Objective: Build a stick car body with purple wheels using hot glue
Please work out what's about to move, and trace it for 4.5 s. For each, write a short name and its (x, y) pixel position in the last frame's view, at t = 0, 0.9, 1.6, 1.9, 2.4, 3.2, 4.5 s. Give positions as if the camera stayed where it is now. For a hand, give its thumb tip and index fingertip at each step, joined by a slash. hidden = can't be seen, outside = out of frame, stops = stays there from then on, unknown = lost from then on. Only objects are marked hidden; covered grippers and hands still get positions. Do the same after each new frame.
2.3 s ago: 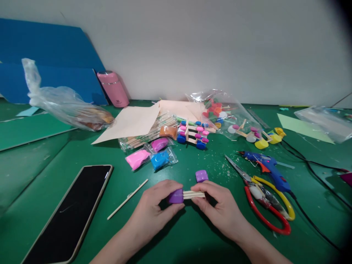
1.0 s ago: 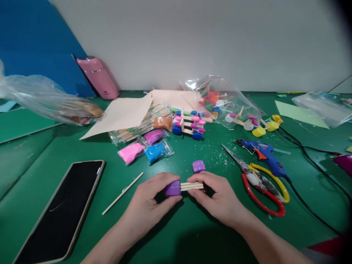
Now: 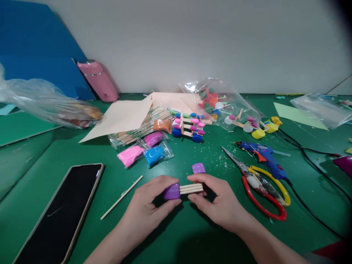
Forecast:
wooden stick bundle with purple cap: (182, 190) (181, 190) (181, 190) (181, 190) (181, 190) (180, 188) (182, 183)
left hand: (177, 199)/(181, 185) (177, 198)/(180, 185) (177, 199)/(179, 185) (177, 198)/(180, 185) (176, 199)/(179, 185) (177, 196)/(180, 185) (181, 190)/(183, 181)
right hand: (192, 197)/(187, 183) (193, 192)/(188, 188) (192, 192)/(189, 188) (192, 192)/(188, 188) (193, 192)/(189, 188) (192, 190)/(188, 186) (194, 183)/(190, 180)

